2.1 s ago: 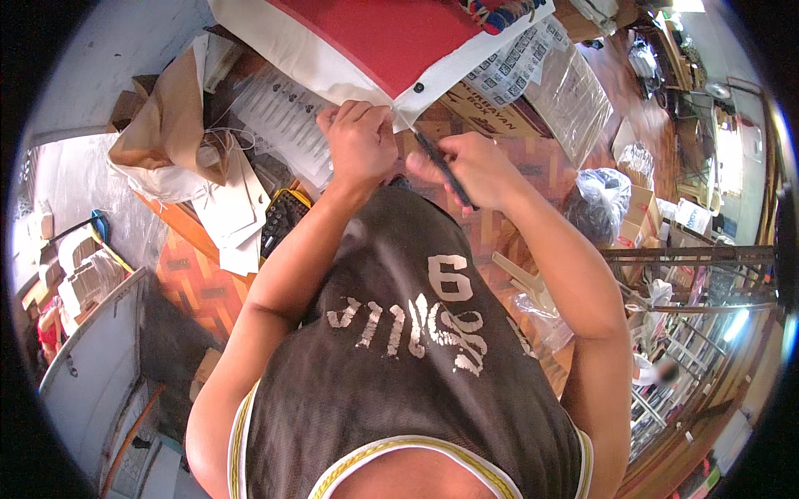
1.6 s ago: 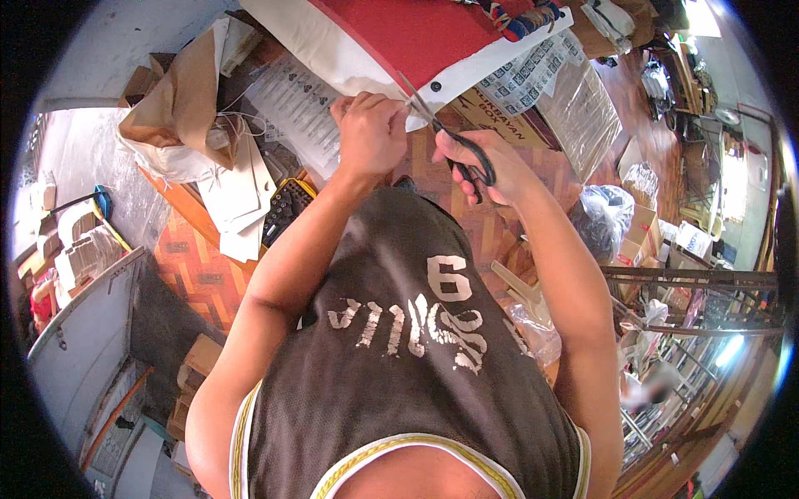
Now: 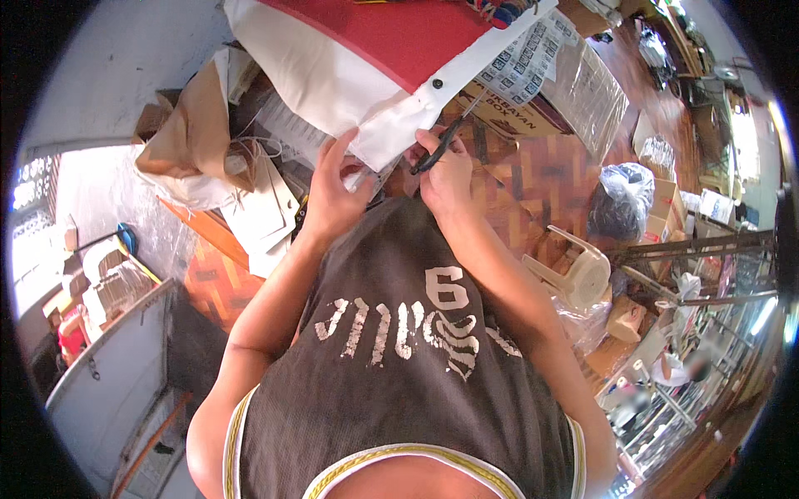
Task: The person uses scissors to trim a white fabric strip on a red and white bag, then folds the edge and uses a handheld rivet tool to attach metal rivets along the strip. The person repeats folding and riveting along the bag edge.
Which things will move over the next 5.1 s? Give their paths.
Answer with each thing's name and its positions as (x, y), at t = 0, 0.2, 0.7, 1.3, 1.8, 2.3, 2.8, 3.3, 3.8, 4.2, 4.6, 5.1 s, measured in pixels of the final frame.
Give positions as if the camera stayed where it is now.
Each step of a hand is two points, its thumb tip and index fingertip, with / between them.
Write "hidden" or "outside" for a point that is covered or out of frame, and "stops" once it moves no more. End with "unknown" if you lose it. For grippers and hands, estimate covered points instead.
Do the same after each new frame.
black-handled scissors: (447, 135) (446, 135) (458, 141) (464, 161) (451, 117) (445, 115) (461, 131) (451, 181) (421, 192) (424, 192) (404, 172) (398, 162)
red and white fabric bag: (375, 65) (369, 57) (356, 48) (360, 38) (365, 43) (363, 32) (364, 34) (364, 34) (362, 36) (332, 19) (327, 16) (335, 20)
left hand: (368, 173)/(357, 129) (367, 143)/(387, 105) (389, 125)/(410, 119) (376, 112)/(403, 112) (356, 112)/(374, 85) (396, 110)/(408, 94) (381, 110)/(408, 106) (387, 118)/(404, 112) (397, 107)/(420, 99) (453, 69)/(448, 57) stops
right hand: (421, 131)/(434, 130) (422, 127)/(432, 127) (434, 133)/(448, 133) (437, 160)/(457, 157) (417, 107)/(440, 114) (419, 107)/(435, 109) (436, 122)/(445, 128) (426, 186)/(436, 183) (400, 216)/(412, 189) (407, 204)/(408, 186) (377, 184)/(402, 175) (370, 168)/(390, 173)

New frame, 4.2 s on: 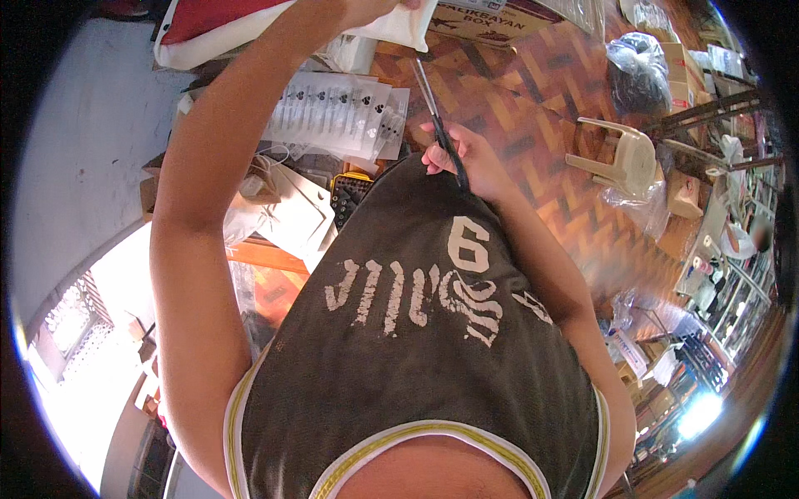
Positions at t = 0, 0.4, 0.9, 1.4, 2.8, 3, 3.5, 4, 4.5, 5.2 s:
black-handled scissors: (441, 128) (410, 118) (400, 112) (410, 115) (423, 102) (420, 106) (434, 102) (425, 92) (454, 106) outside
red and white fabric bag: (256, 19) (249, 19) (259, 17) (294, 21) (298, 12) (306, 12) (328, 15) (332, 13) (335, 15) (304, 9)
left hand: outside outside outside (350, 82)/(368, 75) (358, 75)/(380, 47) (365, 69)/(376, 46) (374, 80)/(366, 70) (378, 86)/(375, 74) (385, 83)/(381, 57) (383, 89)/(386, 63)
right hand: (429, 148)/(422, 130) (390, 142)/(410, 122) (376, 130)/(398, 125) (393, 127)/(421, 90) (414, 124)/(431, 81) (409, 134)/(422, 89) (432, 135)/(427, 90) (418, 122)/(414, 74) (460, 140)/(446, 95) outside

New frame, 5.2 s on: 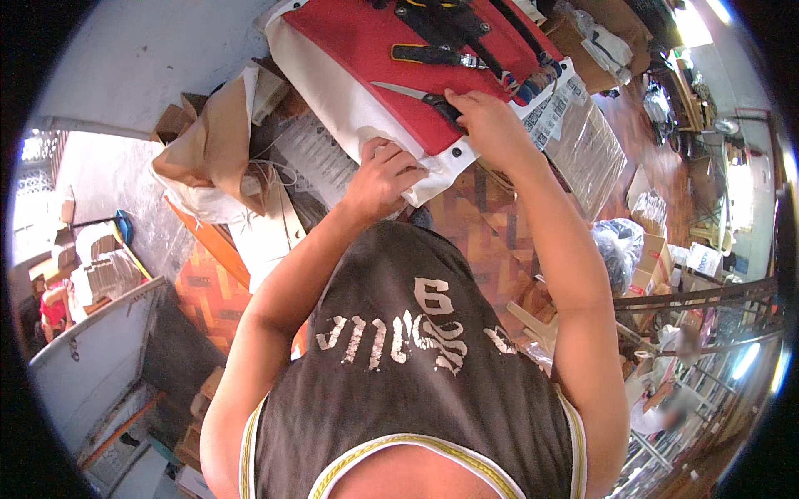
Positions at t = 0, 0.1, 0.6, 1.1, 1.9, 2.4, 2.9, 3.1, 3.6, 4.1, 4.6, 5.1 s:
red and white fabric bag: (399, 90) (399, 91) (399, 81) (428, 67) (393, 50) (415, 101) (402, 106) (395, 100) (396, 96) stops
left hand: (407, 192)/(423, 175) (404, 191)/(421, 176) (399, 196)/(417, 176) (387, 200)/(393, 181) (367, 199)/(370, 182) (382, 207)/(400, 175) (391, 195)/(416, 178) (394, 191)/(424, 174) (388, 195)/(420, 182) (387, 204)/(417, 188) (426, 165)/(420, 157) (425, 167)/(418, 162)
right hand: (462, 118)/(449, 96) (465, 115)/(452, 96) (498, 90)/(501, 86) (561, 190)/(562, 196) (570, 178)/(569, 179) (490, 219)/(486, 221) (416, 201)/(417, 200) (423, 183)/(424, 175) (430, 177)/(438, 171) stops

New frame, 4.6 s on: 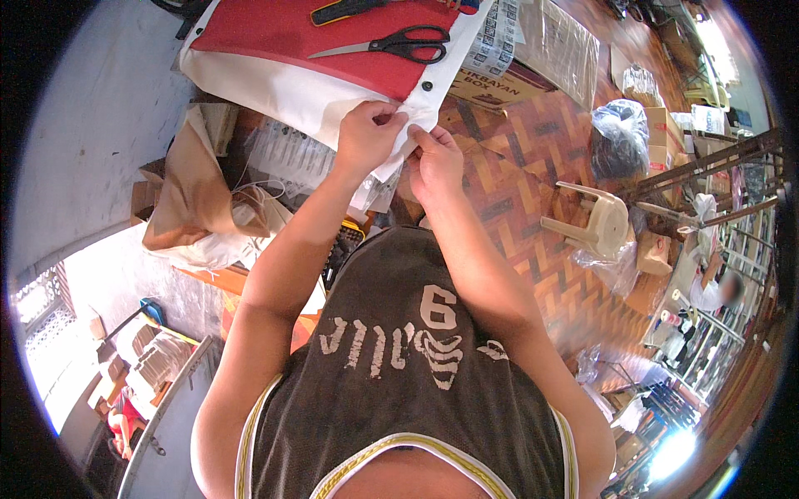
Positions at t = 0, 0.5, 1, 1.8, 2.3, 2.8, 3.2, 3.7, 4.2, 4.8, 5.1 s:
red and white fabric bag: (335, 65) (333, 63) (331, 64) (331, 66) (333, 67) (333, 65) (333, 66) (326, 65) (322, 72) stops
left hand: (402, 113)/(393, 109) (401, 116)/(392, 115) (401, 115)/(393, 112) (401, 123)/(395, 116) (412, 147)/(413, 128) (398, 156)/(406, 119) (393, 146)/(419, 119) (389, 108)/(394, 93) (398, 113)/(402, 100) (394, 96)/(386, 87) (392, 112)/(392, 99)
right hand: (412, 126)/(419, 121) (412, 124)/(420, 120) (410, 128)/(415, 125) (411, 131)/(409, 124) (415, 129)/(418, 121) (416, 130)/(418, 123) (419, 125)/(416, 117) (408, 113)/(409, 115) (408, 121)/(408, 122) (404, 119)/(405, 120) (401, 118)/(404, 116)

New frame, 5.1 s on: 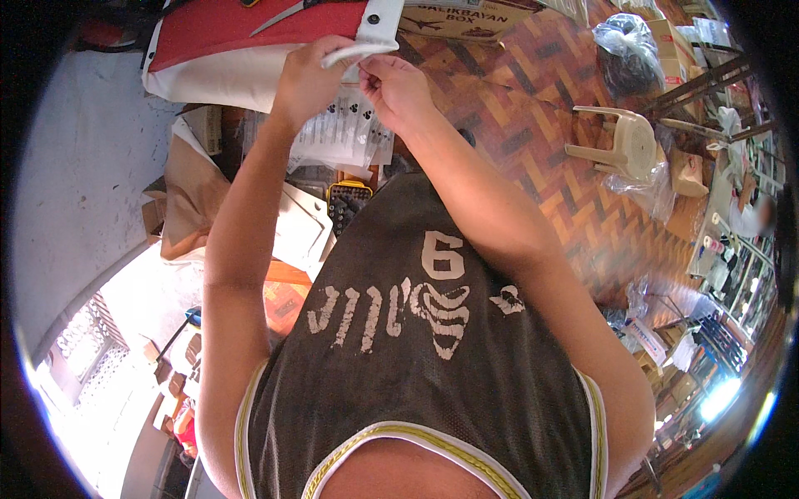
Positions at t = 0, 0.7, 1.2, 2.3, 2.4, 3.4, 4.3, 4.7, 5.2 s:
left hand: (350, 59)/(349, 48) (374, 70)/(360, 53) (373, 85)/(369, 76) (355, 70)/(359, 56) (357, 69)/(360, 54) (359, 69)/(359, 60) (354, 76)/(360, 64) (382, 78)/(370, 62) (368, 61)/(362, 56)
right hand: (366, 63)/(369, 60) (377, 55)/(384, 50) (389, 47)/(389, 43) (379, 57)/(383, 48) (380, 57)/(383, 49) (375, 57)/(388, 50) (375, 57)/(390, 51) (390, 56)/(392, 51) (399, 63)/(395, 59)

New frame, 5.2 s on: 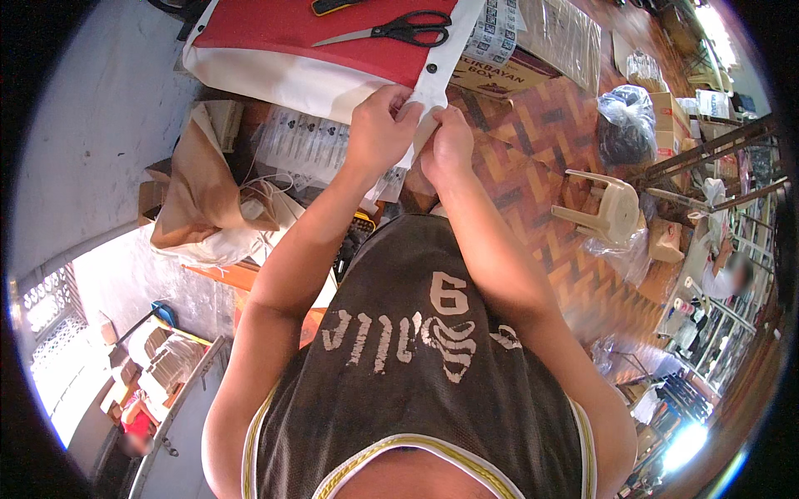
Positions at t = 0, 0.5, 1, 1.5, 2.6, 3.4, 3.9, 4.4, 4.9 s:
left hand: (415, 104)/(410, 98) (407, 90)/(398, 94) (407, 89)/(396, 92) (405, 92)/(394, 93) (406, 91)/(396, 87) (404, 93)/(399, 89) (403, 97)/(404, 89) (410, 116)/(411, 104) (409, 108)/(413, 95)
right hand: (437, 111)/(434, 107) (430, 110)/(434, 105) (424, 107)/(430, 105) (418, 102)/(428, 104) (414, 98)/(411, 96) (413, 97)/(414, 94) (417, 88)/(418, 87) (424, 89)/(430, 87) (425, 91)/(446, 89)

